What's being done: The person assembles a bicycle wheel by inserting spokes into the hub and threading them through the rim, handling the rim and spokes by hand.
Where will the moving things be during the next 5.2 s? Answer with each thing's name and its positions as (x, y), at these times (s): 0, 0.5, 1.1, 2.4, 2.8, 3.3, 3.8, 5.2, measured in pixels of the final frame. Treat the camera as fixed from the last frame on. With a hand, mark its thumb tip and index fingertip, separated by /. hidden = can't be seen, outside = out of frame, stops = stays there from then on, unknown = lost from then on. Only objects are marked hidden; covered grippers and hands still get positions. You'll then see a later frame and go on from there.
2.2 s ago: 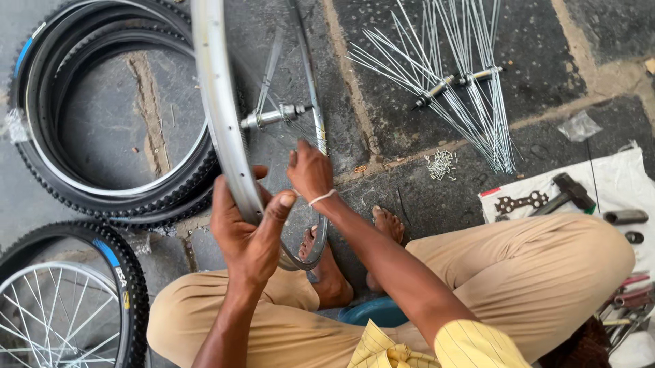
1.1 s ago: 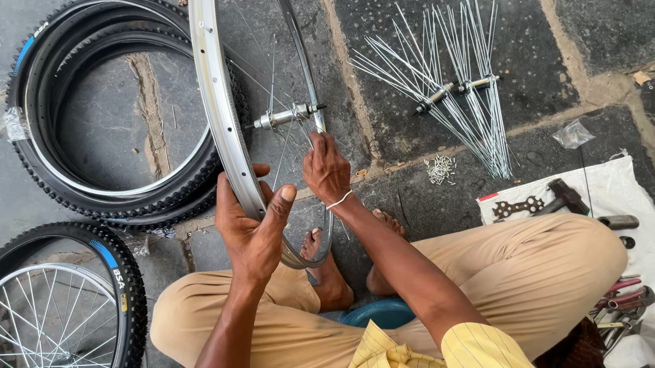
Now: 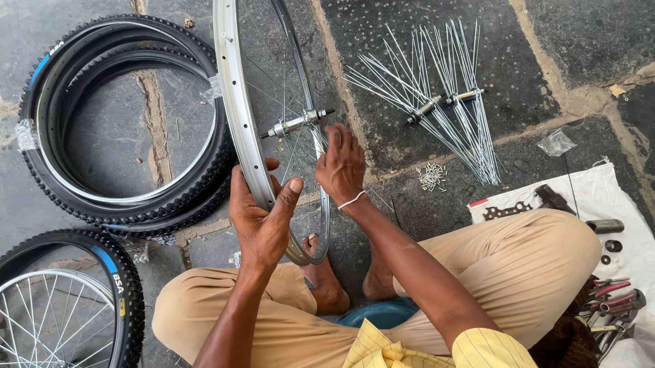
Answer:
silver bicycle wheel rim: (271, 121) (267, 128) (267, 129) (279, 147) (269, 155) (272, 154) (267, 157) (274, 135)
metal wheel hub with loose spokes: (297, 124) (297, 125) (274, 133) (254, 167) (247, 178) (251, 179) (247, 183) hidden
left hand: (299, 181)/(274, 167) (301, 188)/(275, 147) (304, 188)/(276, 144) (309, 185)/(294, 151) (307, 183)/(284, 138) (313, 187)/(291, 136) (311, 186)/(287, 141) (310, 164)/(284, 119)
right hand: (327, 152)/(330, 130) (310, 142)/(300, 143) (283, 157)/(278, 151) (401, 118)/(401, 116) (258, 139)/(236, 134) (267, 141)/(238, 147) (249, 160)/(245, 136) (326, 182)/(323, 179)

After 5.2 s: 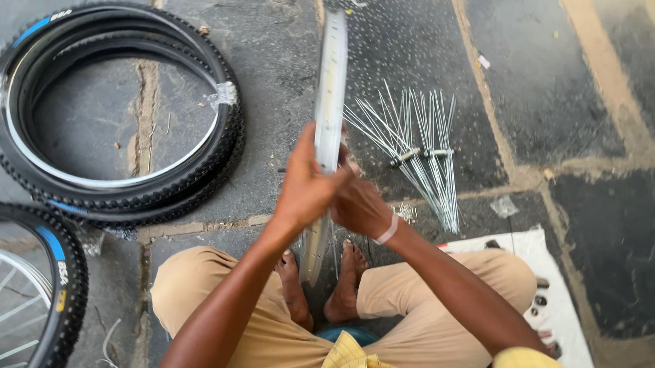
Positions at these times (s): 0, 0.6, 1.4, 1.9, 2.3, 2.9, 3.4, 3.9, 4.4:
silver bicycle wheel rim: (327, 138) (337, 127) (321, 146) (322, 131) (318, 158) (317, 170) (315, 170) stops
metal wheel hub with loose spokes: hidden (315, 142) (341, 157) (337, 144) (303, 164) (288, 177) stops
left hand: (354, 168)/(339, 127) (356, 186)/(347, 165) (338, 201)/(325, 169) (338, 189)/(324, 171) (341, 183)/(328, 155) (352, 193)/(340, 165) (354, 195)/(344, 174) (354, 195)/(346, 167) (351, 196)/(344, 172)
right hand: (332, 196)/(329, 192) (316, 164)/(329, 157) (382, 198)/(387, 198) (401, 224)/(409, 223) (376, 148)/(373, 144) (348, 166)/(333, 151) (348, 166)/(327, 157) (349, 173)/(377, 161) (344, 168)/(373, 163)

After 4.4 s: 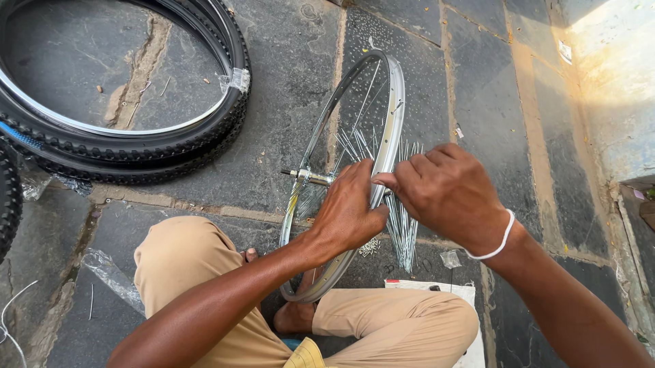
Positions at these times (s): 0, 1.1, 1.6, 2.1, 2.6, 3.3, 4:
silver bicycle wheel rim: (343, 176) (349, 146) (368, 144) (368, 148) (364, 141) (364, 144) (377, 151)
metal wheel hub with loose spokes: (314, 178) (297, 155) (312, 151) (326, 153) (311, 157) (309, 157) (354, 157)
left hand: (374, 210)/(372, 187) (332, 202)/(334, 147) (346, 194)/(343, 141) (360, 200)/(339, 161) (358, 194)/(334, 164) (358, 195)/(336, 166) (376, 208)/(365, 173)
right hand: (386, 183)/(410, 185) (295, 182)/(304, 175) (311, 185)/(305, 194) (310, 184)/(319, 169) (306, 171)/(313, 176) (314, 178)/(313, 181) (347, 177)/(333, 166)

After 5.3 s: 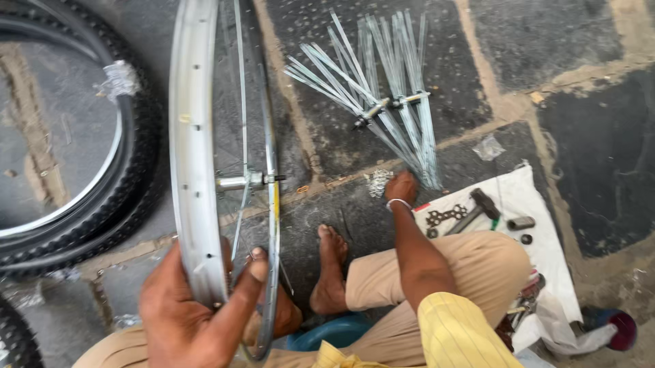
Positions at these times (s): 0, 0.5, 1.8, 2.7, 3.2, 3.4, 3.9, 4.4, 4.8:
silver bicycle wheel rim: (223, 169) (218, 203) (216, 255) (210, 186) (206, 161) (193, 164) (216, 220) (227, 233) (218, 247)
metal wheel hub with loose spokes: (244, 181) (178, 226) (169, 264) (231, 162) (226, 152) (202, 164) (213, 184) (189, 234) (168, 253)
left hand: (251, 261)/(231, 258) (257, 266)/(232, 240) (266, 296)/(253, 256) (236, 265)/(228, 230) (248, 251)/(225, 210) (248, 268)/(208, 207) (271, 300)/(224, 227) (260, 298)/(247, 216) (283, 292)/(253, 252)
right hand: (394, 177)/(400, 175) (326, 155)/(323, 147) (205, 344)/(217, 296) (380, 185)/(385, 181) (366, 190)/(373, 188) (361, 185)/(371, 179) (236, 192)/(225, 182) (271, 215)/(261, 197) (244, 320)/(172, 340)

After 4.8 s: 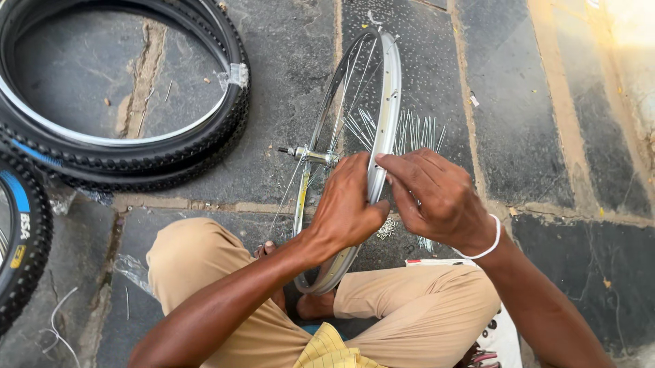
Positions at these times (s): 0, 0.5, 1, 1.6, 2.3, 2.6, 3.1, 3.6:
silver bicycle wheel rim: (350, 162) (341, 157) (340, 157) (339, 157) (342, 158) (346, 149) (338, 120) (345, 119)
metal wheel hub with loose spokes: (315, 156) (310, 157) (308, 156) (306, 156) (310, 157) (321, 146) (295, 133) (283, 132)
left hand: (379, 201)/(370, 171) (378, 203)/(369, 173) (381, 200)/(370, 171) (379, 205)/(373, 175) (379, 206)/(371, 174) (360, 191)/(353, 143) (290, 142)/(267, 139) (265, 148)/(257, 147)
right hand: (395, 176)/(383, 156) (390, 171)/(375, 159) (391, 170)/(375, 160) (381, 178)/(409, 173) (375, 175)/(397, 169) (385, 101)/(393, 90) (334, 50)/(330, 67) (350, 41)/(342, 61)

